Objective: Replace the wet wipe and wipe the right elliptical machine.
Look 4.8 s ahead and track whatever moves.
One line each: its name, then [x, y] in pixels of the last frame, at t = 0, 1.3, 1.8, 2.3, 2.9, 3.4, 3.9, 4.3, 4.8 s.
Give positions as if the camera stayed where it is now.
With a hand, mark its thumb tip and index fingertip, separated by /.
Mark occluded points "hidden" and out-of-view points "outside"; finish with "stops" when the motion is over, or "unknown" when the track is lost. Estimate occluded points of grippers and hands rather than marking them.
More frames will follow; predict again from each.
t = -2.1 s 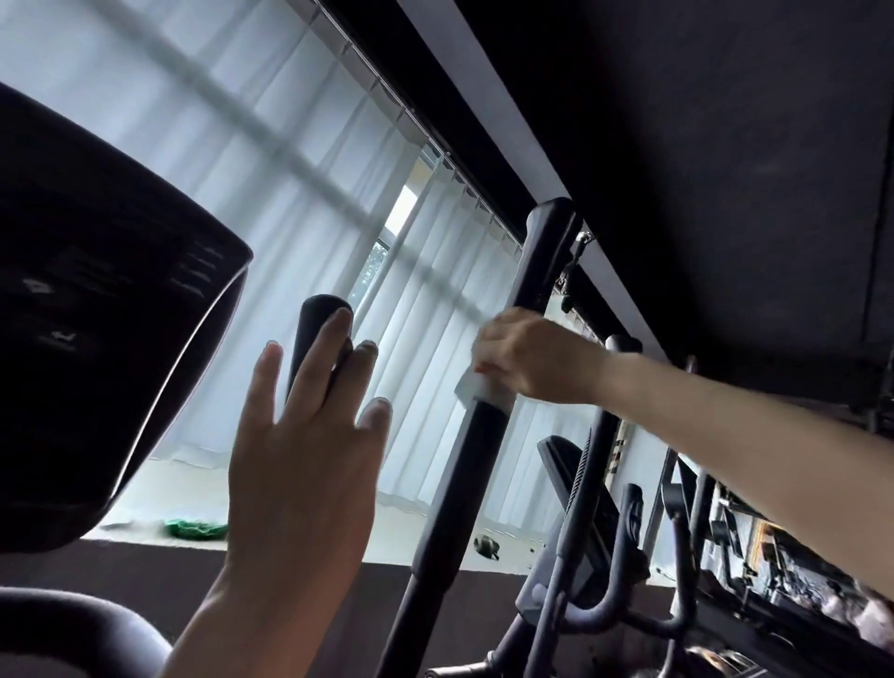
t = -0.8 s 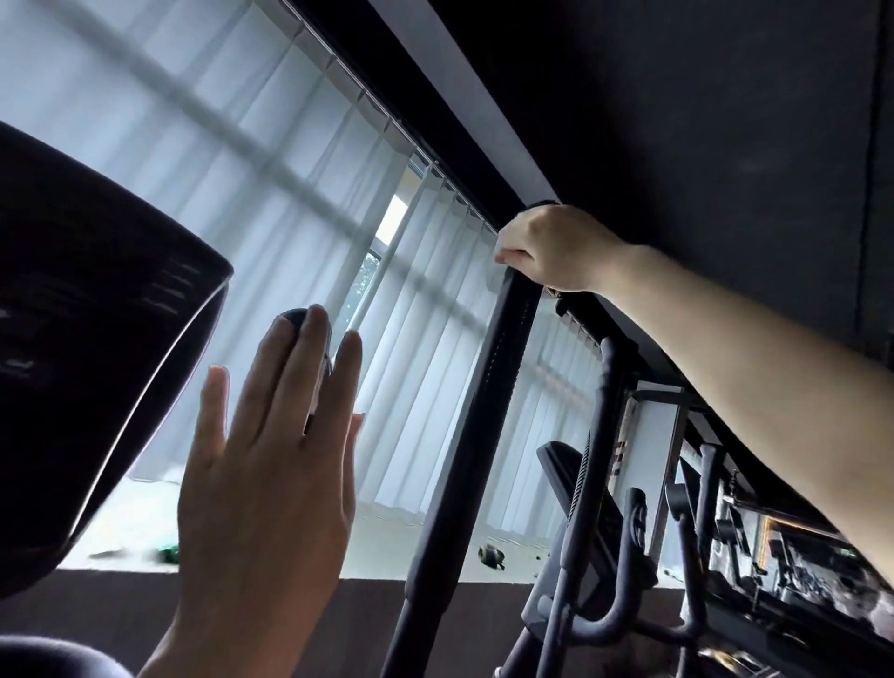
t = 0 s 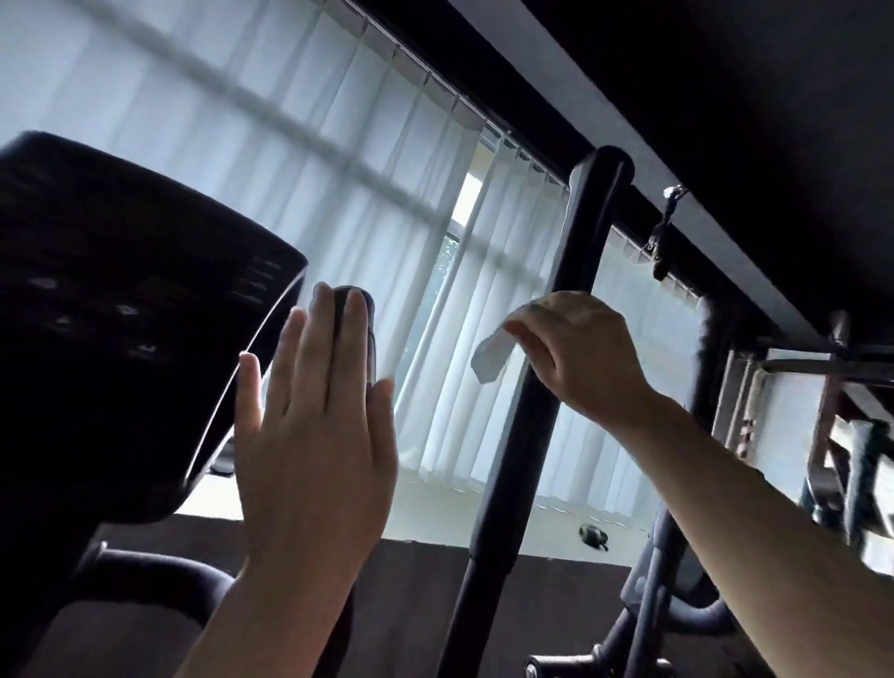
white wet wipe: [494, 352] [327, 293] [312, 501] outside [321, 580] [290, 596] outside [233, 579] [363, 673]
left hand: [377, 377]/[341, 300] [308, 367]/[322, 274] [306, 448]/[337, 440] outside [325, 661]/[311, 559] outside/[348, 576] outside/[359, 582] outside/[349, 581] outside/[356, 577]
right hand: [511, 310]/[520, 329] [353, 326]/[337, 295] [362, 529]/[331, 480] outside [349, 629]/[353, 559] [308, 614]/[272, 590] [355, 656]/[307, 646] [253, 587]/[229, 574] [392, 675]/[360, 649]

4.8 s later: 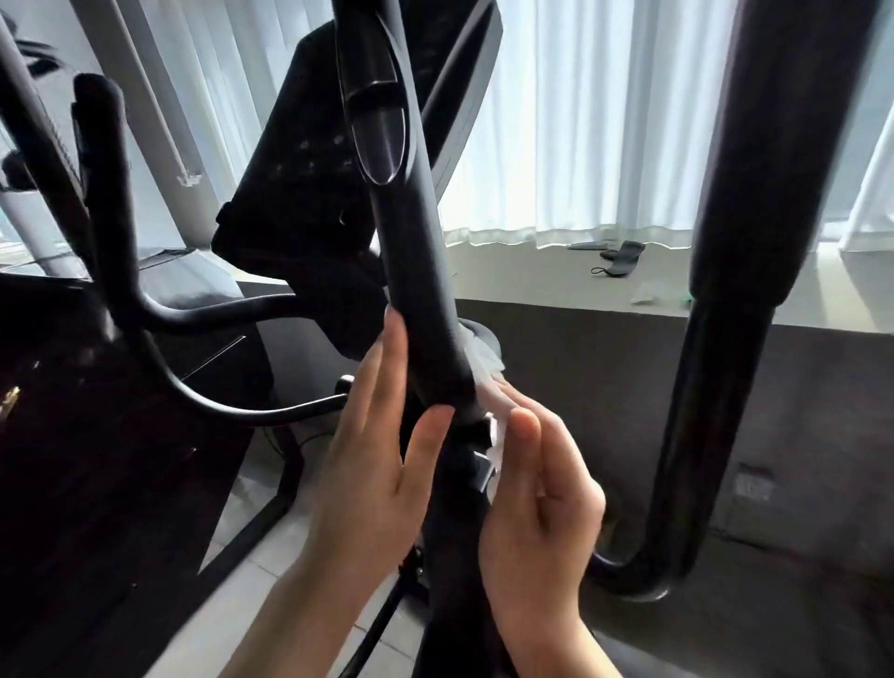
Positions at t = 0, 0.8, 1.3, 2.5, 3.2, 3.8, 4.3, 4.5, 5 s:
white wet wipe: [487, 398] [327, 384] [436, 347] [421, 345] [470, 359] [296, 406] [441, 350] [438, 356] [415, 371]
left hand: [452, 401]/[392, 300] [332, 394]/[357, 411] [453, 338]/[479, 341] [425, 349]/[451, 379] [443, 360]/[503, 360] [277, 411]/[296, 413] [453, 337]/[482, 324] [454, 353]/[489, 341] [426, 396]/[470, 372]
right hand: [528, 410]/[488, 379] [432, 433]/[405, 385] [431, 410]/[408, 373] [425, 415]/[402, 375] [430, 375]/[399, 313] [430, 372]/[398, 338] [403, 360]/[391, 326] [404, 361]/[395, 327] [376, 364]/[387, 302]

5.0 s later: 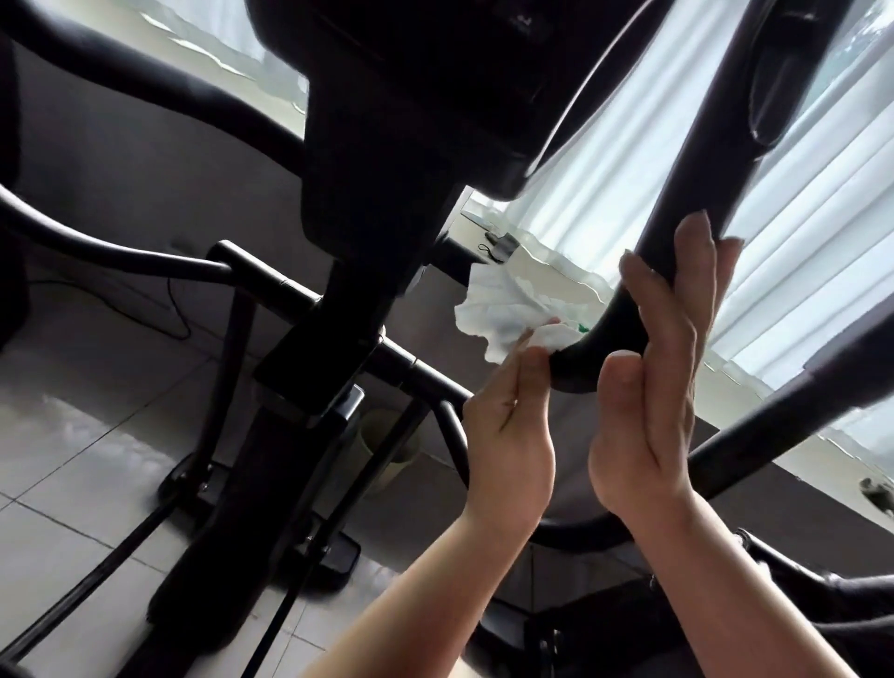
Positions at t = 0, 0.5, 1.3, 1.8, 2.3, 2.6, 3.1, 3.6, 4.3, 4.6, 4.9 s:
white wet wipe: [506, 315] [536, 504] [793, 652] [794, 432] outside outside outside outside outside outside [837, 394]
left hand: [534, 350]/[564, 339] [507, 433]/[575, 447] [797, 653]/[735, 592] [751, 462]/[816, 414] [821, 433]/[859, 393] outside outside outside outside outside [823, 467]/[881, 423]
right hand: [628, 324]/[625, 253] [574, 459]/[614, 380] [840, 647]/[803, 612] [796, 419]/[838, 384] outside [860, 358]/outside outside outside outside outside [801, 402]/[862, 408]

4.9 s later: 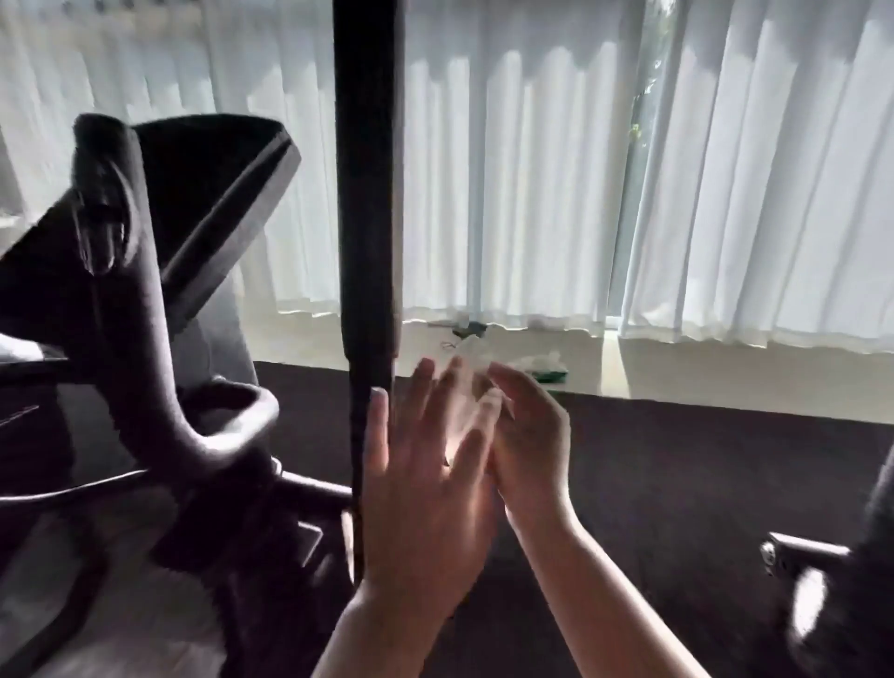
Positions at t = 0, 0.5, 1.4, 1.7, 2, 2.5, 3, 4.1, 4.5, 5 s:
white wet wipe: [471, 370] [509, 576] [398, 469] [379, 473] [373, 491] [362, 549] [388, 619] [414, 429] [410, 333] [416, 166]
left hand: [475, 448]/[488, 382] [508, 554]/[505, 542] [397, 461]/[385, 459] [371, 474]/[356, 467] [372, 513]/[368, 504] [376, 567]/[383, 564] [398, 648]/[407, 610] [452, 415]/[444, 385] [463, 359]/[454, 330] [459, 216]/[444, 169]
right hand: [474, 389]/[467, 377] [517, 572]/[515, 561] [396, 471]/[385, 469] [372, 481]/[363, 478] [370, 483]/[356, 480] [351, 532]/[341, 533] [379, 616]/[353, 608] [388, 425]/[346, 420] [376, 331]/[366, 306] [398, 135]/[376, 43]

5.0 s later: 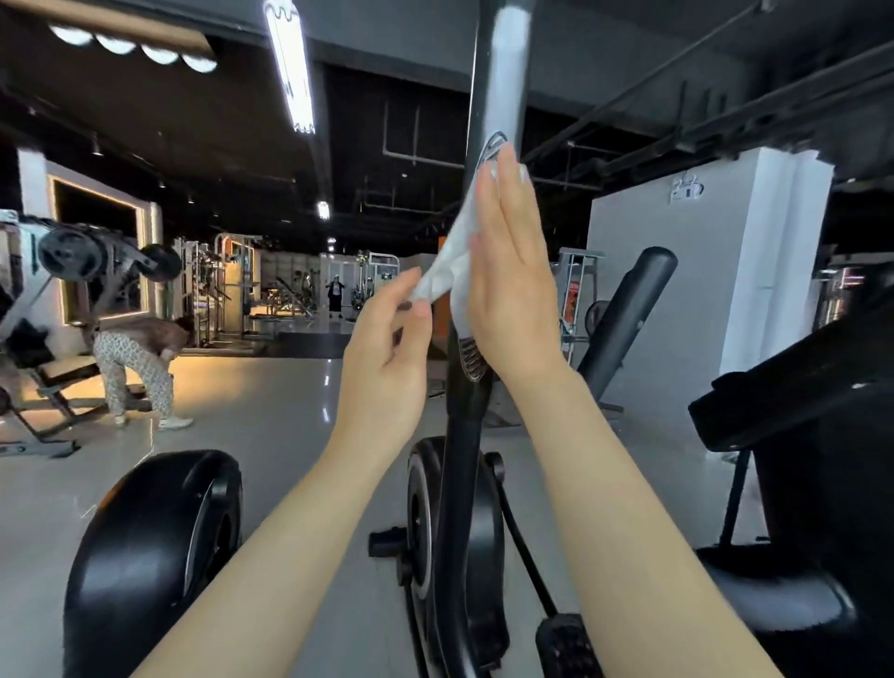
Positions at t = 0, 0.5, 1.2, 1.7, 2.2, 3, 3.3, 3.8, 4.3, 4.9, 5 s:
white wet wipe: [454, 263] [485, 128] outside outside [452, 15] outside outside outside [468, 283] outside outside
left hand: [419, 300]/[428, 264] [461, 146]/[466, 114] [455, 85]/[466, 28] [431, 41]/[443, 26] [394, 48]/[421, 23] [441, 64]/[453, 28] [420, 49]/[436, 25] [363, 52]/[401, 39] [394, 126]/[412, 101] [883, 427]/outside outside
right hand: [467, 241]/[489, 177] [508, 129]/[518, 59] outside outside [505, 24]/[497, 39] outside outside outside [480, 282]/[465, 271] outside outside

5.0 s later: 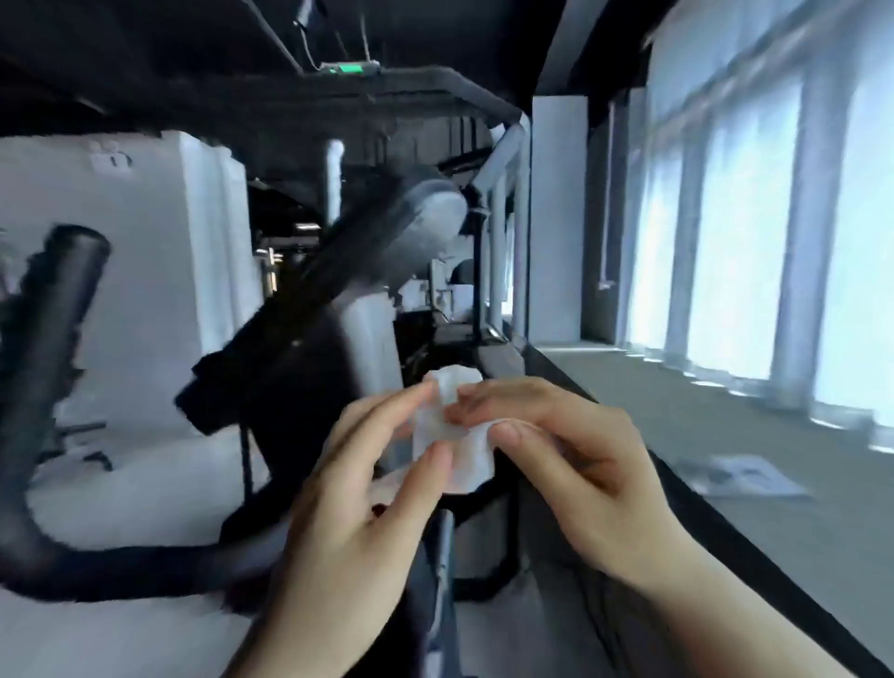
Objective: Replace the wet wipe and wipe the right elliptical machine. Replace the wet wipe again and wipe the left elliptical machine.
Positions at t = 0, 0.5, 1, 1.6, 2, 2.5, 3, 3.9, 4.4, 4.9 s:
white wet wipe: [454, 426] outside outside outside outside outside outside hidden hidden hidden
left hand: [448, 465]/[452, 391] outside outside outside unknown
right hand: [499, 403]/[457, 400] outside outside unknown

